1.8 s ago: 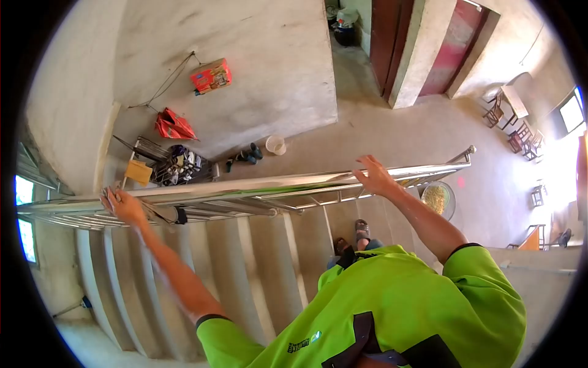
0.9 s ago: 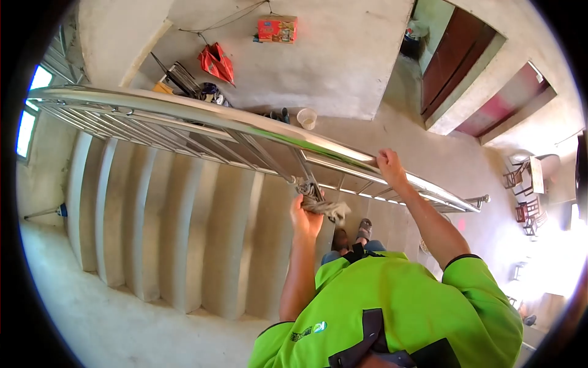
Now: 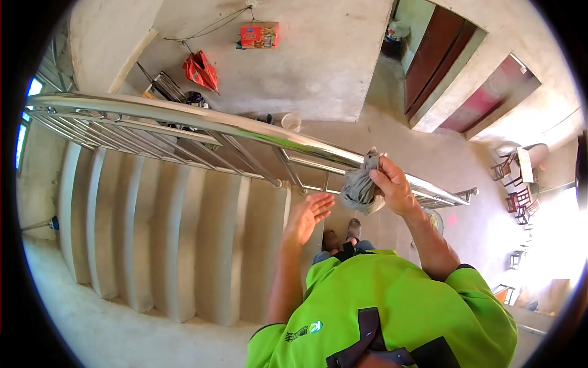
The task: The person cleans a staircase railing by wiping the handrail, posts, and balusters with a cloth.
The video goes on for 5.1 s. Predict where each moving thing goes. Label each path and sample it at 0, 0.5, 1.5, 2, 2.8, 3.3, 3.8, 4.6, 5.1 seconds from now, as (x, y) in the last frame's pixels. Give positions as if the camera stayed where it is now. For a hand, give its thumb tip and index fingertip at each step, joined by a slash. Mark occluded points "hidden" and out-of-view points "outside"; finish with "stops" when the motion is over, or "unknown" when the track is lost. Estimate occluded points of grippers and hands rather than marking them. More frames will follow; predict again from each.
gray cleaning cloth: (361, 186) (352, 184) (346, 209) (330, 213) (241, 154) (256, 167) (266, 176) (344, 234) (309, 202)
left hand: (309, 197)/(326, 194) (325, 199)/(326, 190) (329, 198)/(329, 196) (313, 205)/(323, 197) (248, 145)/(230, 144) (259, 163)/(256, 164) (266, 174)/(260, 176) (344, 239)/(336, 224) (315, 204)/(295, 191)
right hand: (373, 172)/(368, 170) (386, 174)/(384, 175) (367, 222)/(367, 211) (330, 238)/(333, 232) (345, 150)/(348, 154) (344, 150)/(347, 153) (344, 153)/(347, 154) (346, 163)/(351, 155) (222, 151)/(211, 115)

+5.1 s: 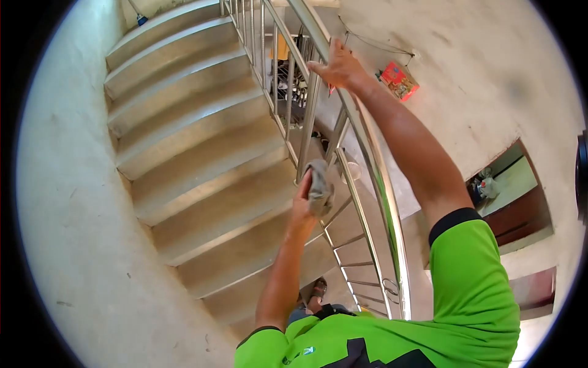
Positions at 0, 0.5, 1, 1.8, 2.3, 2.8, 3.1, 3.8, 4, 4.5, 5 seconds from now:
gray cleaning cloth: (318, 187) (321, 152) (312, 189) (315, 159) (328, 210) (329, 216) (350, 197) (342, 163) (339, 198) (349, 233) (335, 244)
left hand: (322, 191)/(317, 169) (335, 167)/(322, 151) (324, 193)/(312, 184) (332, 183)/(322, 169) (339, 217)/(335, 210) (340, 221)/(337, 214) (353, 200)/(354, 191) (354, 163)/(352, 167) (368, 209)/(353, 199) (355, 245)/(354, 237) (339, 249)/(340, 244)
right hand: (312, 66)/(331, 45) (321, 59)/(335, 44) (315, 61)/(326, 45) (316, 61)/(328, 44) (310, 64)/(318, 47) (314, 63)/(322, 50) (319, 61)/(334, 43) (319, 58)/(339, 37) (321, 59)/(341, 36) (317, 60)/(334, 38) (312, 72)/(328, 63)

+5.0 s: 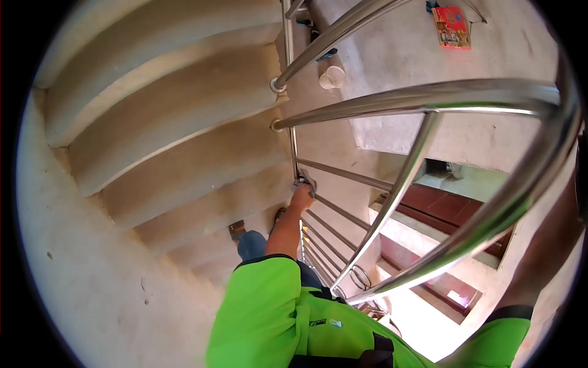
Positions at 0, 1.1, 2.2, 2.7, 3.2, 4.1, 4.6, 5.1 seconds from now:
gray cleaning cloth: (304, 184) (283, 111) hidden (428, 208) (478, 122) (383, 190) (393, 191) (368, 240)
left hand: (308, 194)/(310, 186) (277, 106)/(279, 106) unknown

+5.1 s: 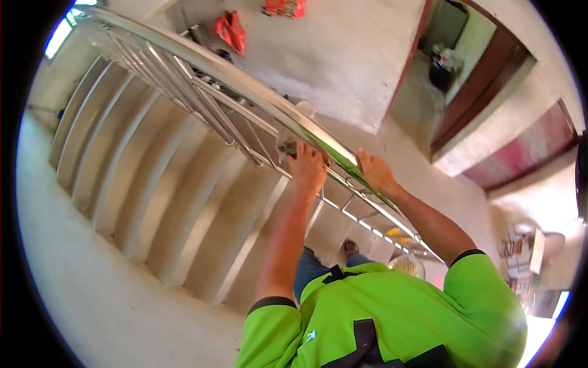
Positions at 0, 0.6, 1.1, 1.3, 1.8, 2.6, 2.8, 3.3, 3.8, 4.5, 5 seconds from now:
gray cleaning cloth: (292, 149) (342, 183) (346, 194) (346, 201) (359, 194) (342, 180) (345, 177) (361, 198) (386, 218) (408, 231) (332, 204)
left hand: (323, 162)/(319, 155) (346, 191)/(342, 178) (351, 214)/(349, 207) (352, 226)/(349, 219) (357, 201)/(353, 194) (349, 190)/(348, 180) (349, 183)/(347, 172) (374, 210)/(373, 204) (397, 220)/(395, 217) (423, 243)/(426, 230) (337, 202)/(335, 203)

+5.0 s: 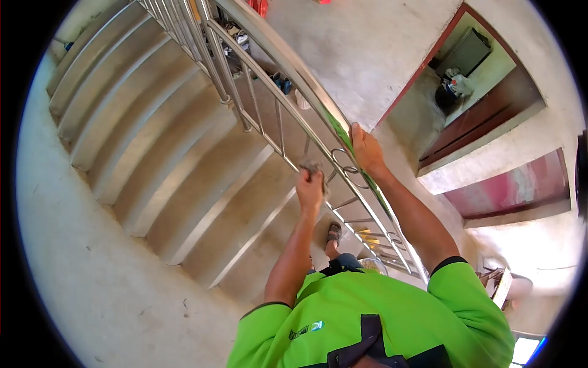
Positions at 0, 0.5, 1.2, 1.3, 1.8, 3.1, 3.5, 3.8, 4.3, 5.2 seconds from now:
gray cleaning cloth: (313, 175) (298, 143) (298, 169) (300, 168) (295, 139) (301, 162) (327, 176) (331, 176) (335, 183) (347, 188)
left hand: (318, 173)/(316, 175) (312, 152)/(308, 144) (309, 171)/(306, 168) (311, 171)/(306, 168) (301, 147)/(297, 141) (327, 173)/(319, 161) (338, 179)/(334, 173) (339, 178)/(332, 171) (337, 176)/(337, 171) (346, 200)/(346, 194)
right hand: (355, 125)/(350, 139) (355, 127)/(353, 143) (358, 126)/(357, 145) (356, 124)/(356, 144) (358, 124)/(352, 143) (357, 127)/(351, 141) (357, 127)/(352, 140) (378, 154)/(369, 164) (400, 204)/(393, 219) (402, 204)/(395, 217)

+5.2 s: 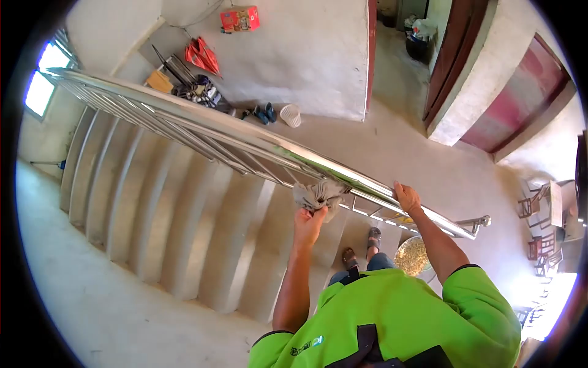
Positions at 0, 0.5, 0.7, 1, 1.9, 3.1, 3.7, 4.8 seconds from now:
gray cleaning cloth: (320, 196) (223, 148) (273, 165) (289, 177) (188, 118) (363, 244) (383, 252) (339, 192)
left hand: (323, 207)/(322, 201) (253, 157)/(248, 146) (298, 179)/(294, 164) (295, 190)/(290, 170) (180, 108)/(175, 107) (366, 252)/(359, 252) (314, 212)/(290, 194) (213, 104)/(204, 115)
right hand: (395, 181)/(396, 196) (400, 189)/(397, 197) (400, 190)/(397, 198) (400, 189)/(398, 198) (398, 190)/(396, 198) (391, 247)/(397, 224) (383, 253)/(379, 248) (342, 191)/(341, 184)

